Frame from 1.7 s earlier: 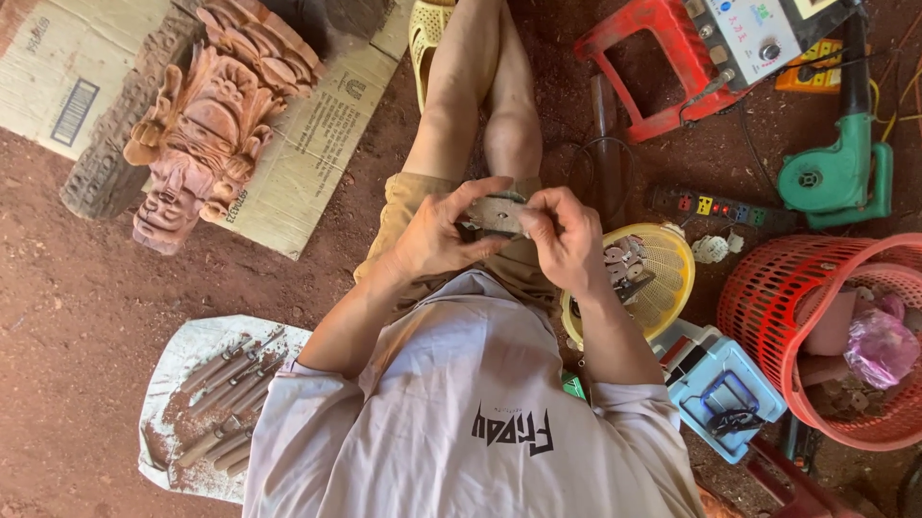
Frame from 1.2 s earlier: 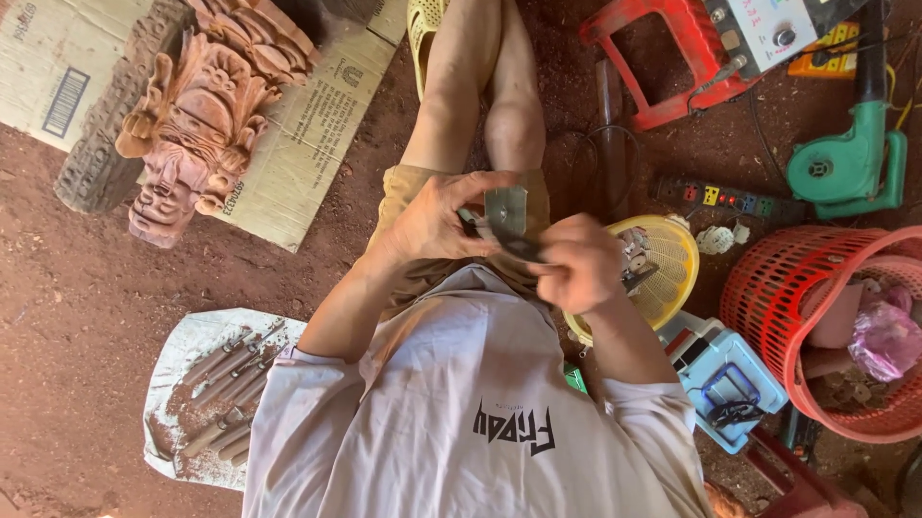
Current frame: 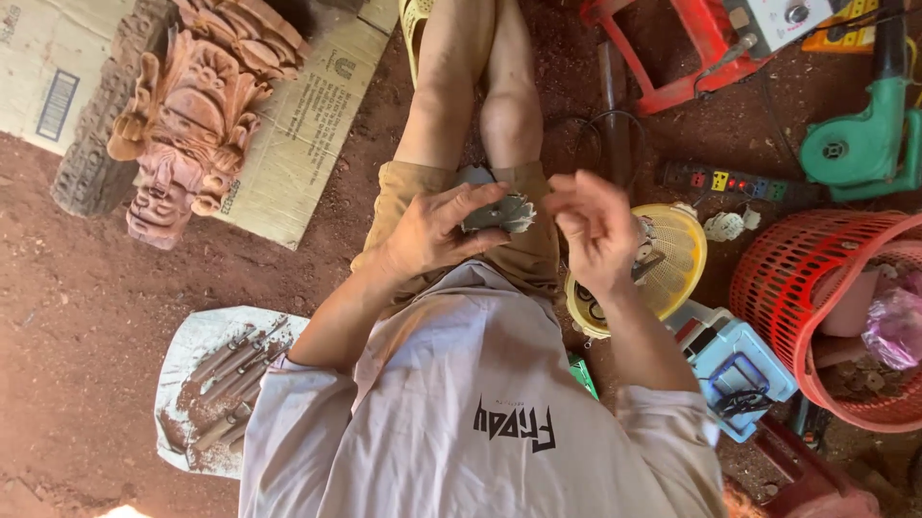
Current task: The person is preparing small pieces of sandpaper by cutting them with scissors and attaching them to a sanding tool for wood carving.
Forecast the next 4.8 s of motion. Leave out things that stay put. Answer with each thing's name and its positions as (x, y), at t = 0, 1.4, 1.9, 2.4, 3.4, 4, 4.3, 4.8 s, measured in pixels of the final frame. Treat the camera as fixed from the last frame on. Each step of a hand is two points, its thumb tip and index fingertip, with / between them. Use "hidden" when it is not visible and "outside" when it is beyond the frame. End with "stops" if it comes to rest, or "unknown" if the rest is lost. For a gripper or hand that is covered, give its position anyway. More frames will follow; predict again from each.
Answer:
rotary sanding tool: (493, 213) (473, 192) stops
dark gray sandpaper piece: (500, 214) (456, 192) (498, 203) stops
pale pinkish sandpaper piece: hidden hidden hidden hidden hidden (687, 275) (683, 276) (665, 271)
left hand: (505, 240)/(506, 191) (451, 203)/(445, 159) (342, 190)/(341, 177) (545, 262)/(553, 247) (557, 259)/(561, 250) (670, 281)/(671, 256) (682, 285)/(686, 269) (661, 255)/(668, 254)
right hand: (558, 215)/(559, 186) (645, 270)/(641, 276) (644, 281)/(651, 277) (619, 277)/(641, 261) (635, 293)/(639, 302) (666, 281)/(674, 268) (674, 294)/(688, 268) (657, 286)/(676, 256)

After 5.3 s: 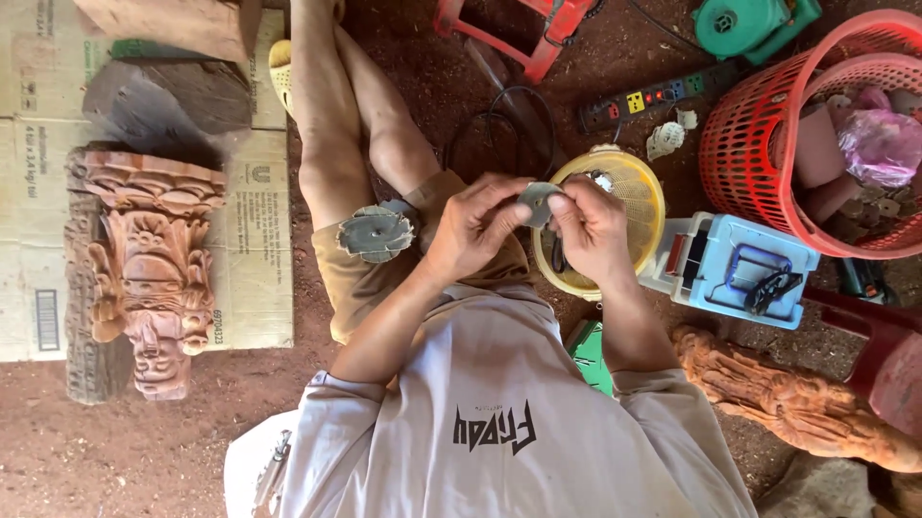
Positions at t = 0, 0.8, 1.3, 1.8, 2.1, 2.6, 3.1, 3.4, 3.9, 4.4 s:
blue-handled scissors: (559, 250) (559, 239) (559, 233) (587, 237) (600, 224) (568, 217) (535, 214) (537, 215) (522, 215) (521, 212)
pale pinkish sandpaper piece: (537, 203) (537, 189) (540, 172) (552, 155) (552, 128) (542, 130) (517, 139) (521, 137) (511, 144) (513, 154)
left hand: (526, 203)/(528, 183) (535, 191)/(533, 203) (528, 182)/(535, 178) (538, 167)/(543, 158) (536, 148)/(539, 149) (528, 150)/(528, 153) (504, 157)/(504, 169) (506, 158)/(507, 168) (498, 159)/(503, 171) (498, 167)/(502, 177)
right hand: (554, 196)/(550, 205) (567, 186)/(556, 184) (552, 252)/(567, 243) (569, 264)/(581, 245) (564, 275)/(585, 252) (553, 259)/(532, 238) (514, 282)/(509, 235) (529, 230)/(530, 234) (507, 259)/(514, 254) (512, 272)/(510, 253)

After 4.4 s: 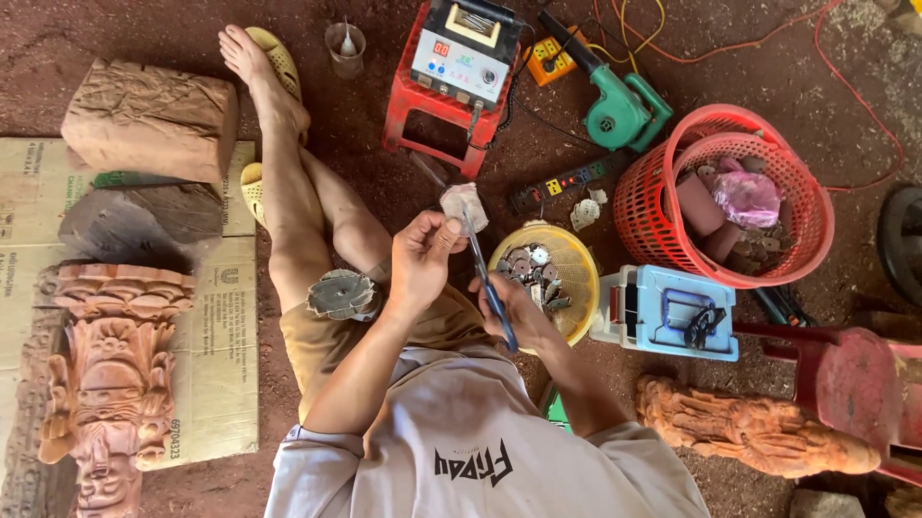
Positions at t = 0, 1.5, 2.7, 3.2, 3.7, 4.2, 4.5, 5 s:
blue-handled scissors: (481, 268) (527, 264) (506, 276) (553, 301) (539, 330) stops
pale pinkish sandpaper piece: (464, 209) (449, 193) (479, 212) (492, 216) (502, 244) (488, 259) (479, 255) (536, 219)
left hand: (453, 219)/(458, 228) (439, 210)/(438, 210) (467, 224)/(465, 228) (482, 228)/(481, 230) (486, 258)/(486, 255) (488, 249)/(488, 265) (476, 239)/(478, 262) (470, 331)/(442, 284)
right hand: (481, 320)/(477, 303) (505, 307)/(503, 273) (488, 310)/(497, 310) (534, 309)/(551, 322) (521, 243)/(518, 231) (494, 260)/(491, 263) (483, 254)/(483, 267) (524, 227)/(537, 218)

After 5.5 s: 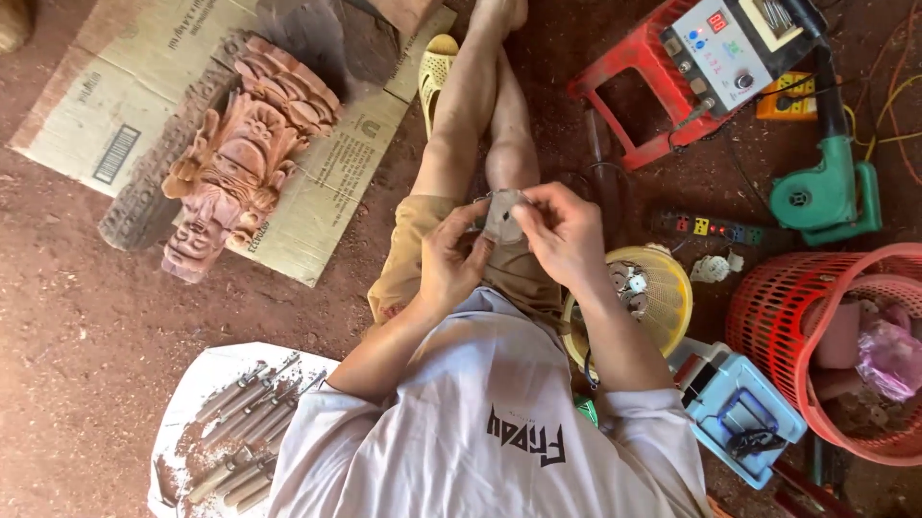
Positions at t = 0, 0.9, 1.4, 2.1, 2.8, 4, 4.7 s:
blue-handled scissors: hidden hidden hidden (609, 342) (703, 345) (646, 285) (664, 327)
rotary sanding tool: (480, 223) (502, 214) stops
pale pinkish sandpaper piece: (504, 216) (541, 215) (645, 286) (678, 226) (725, 201) (678, 202) (690, 241)
left hand: (493, 233)/(490, 205) (494, 222)/(474, 167) (646, 292)/(643, 286) (668, 234)/(666, 236) (700, 204)/(693, 211) (661, 204)/(649, 220) (659, 229)/(675, 227)
right hand: (519, 211)/(521, 207) (560, 212)/(557, 195) (666, 291)/(658, 283) (605, 352)/(626, 354) (649, 360)/(673, 327) (605, 318)/(614, 307) (640, 332)/(643, 295)

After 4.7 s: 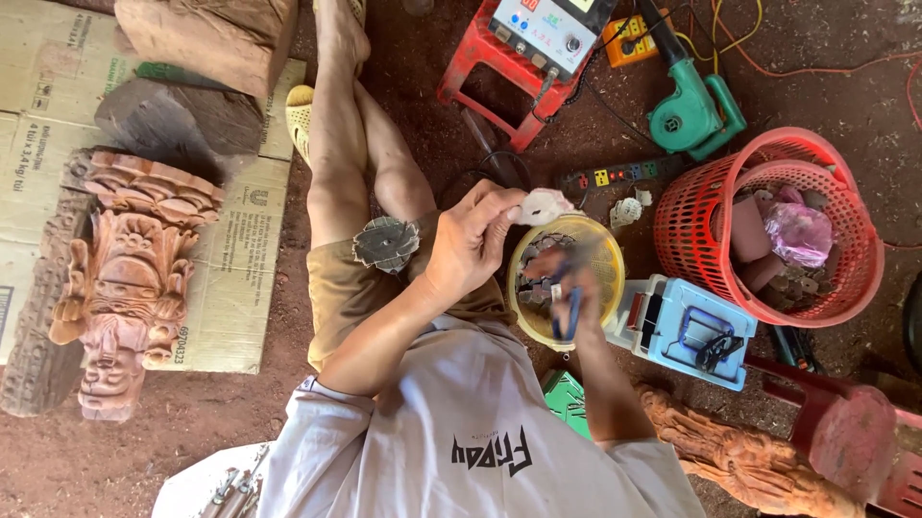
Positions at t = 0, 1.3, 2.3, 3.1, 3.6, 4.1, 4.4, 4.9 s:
blue-handled scissors: (569, 285) (545, 258) (531, 251) (557, 259) (554, 220) (572, 206) (553, 290) (552, 303)
pale pinkish sandpaper piece: (543, 207) (516, 183) (502, 164) (509, 181) (522, 222) (517, 214) (517, 216) (508, 229)
left hand: (514, 207)/(527, 199) (504, 184)/(507, 196) (493, 177)/(496, 190) (496, 194)/(499, 191) (505, 224)/(514, 214) (509, 201)/(507, 201) (511, 203)/(511, 205) (511, 222)/(507, 225)
right hand: (546, 300)/(541, 263) (527, 299)/(525, 268) (530, 309)/(505, 258) (549, 306)/(531, 272) (524, 226)/(532, 207) (542, 230)/(554, 230) (546, 309)/(566, 318) (511, 233)/(509, 232)

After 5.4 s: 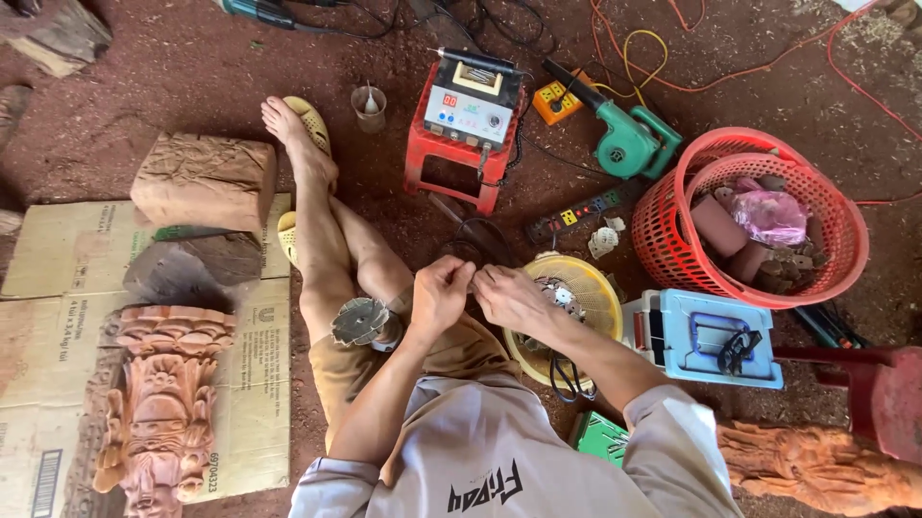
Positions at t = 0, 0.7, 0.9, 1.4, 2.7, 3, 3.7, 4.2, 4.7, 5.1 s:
rotary sanding tool: (367, 324) (367, 324) (367, 324) (367, 324) (369, 312) (387, 304) (402, 296) stops
pale pinkish sandpaper piece: (471, 279) (463, 267) (465, 269) (441, 293) hidden (374, 290) (396, 277) stops
brownish sandpaper piece: hidden hidden hidden hidden hidden hidden hidden hidden (559, 322) (602, 306)
left hand: (468, 266)/(471, 282) (458, 254)/(463, 271) (460, 254)/(463, 269) (344, 332)/(309, 318) (370, 334)/(360, 315) (363, 324)/(338, 294) (457, 345)/(459, 330) (463, 340)/(464, 329) (551, 330)/(557, 305) (522, 314)/(514, 296)
right hand: (479, 287)/(478, 283) (472, 273)/(478, 276) (475, 275)/(476, 277) (460, 288)/(455, 258) (541, 244)/(538, 230) (591, 311)/(594, 307) (560, 334)/(559, 332) (588, 322)/(590, 328) (576, 327)/(568, 323) (609, 307)/(606, 303)

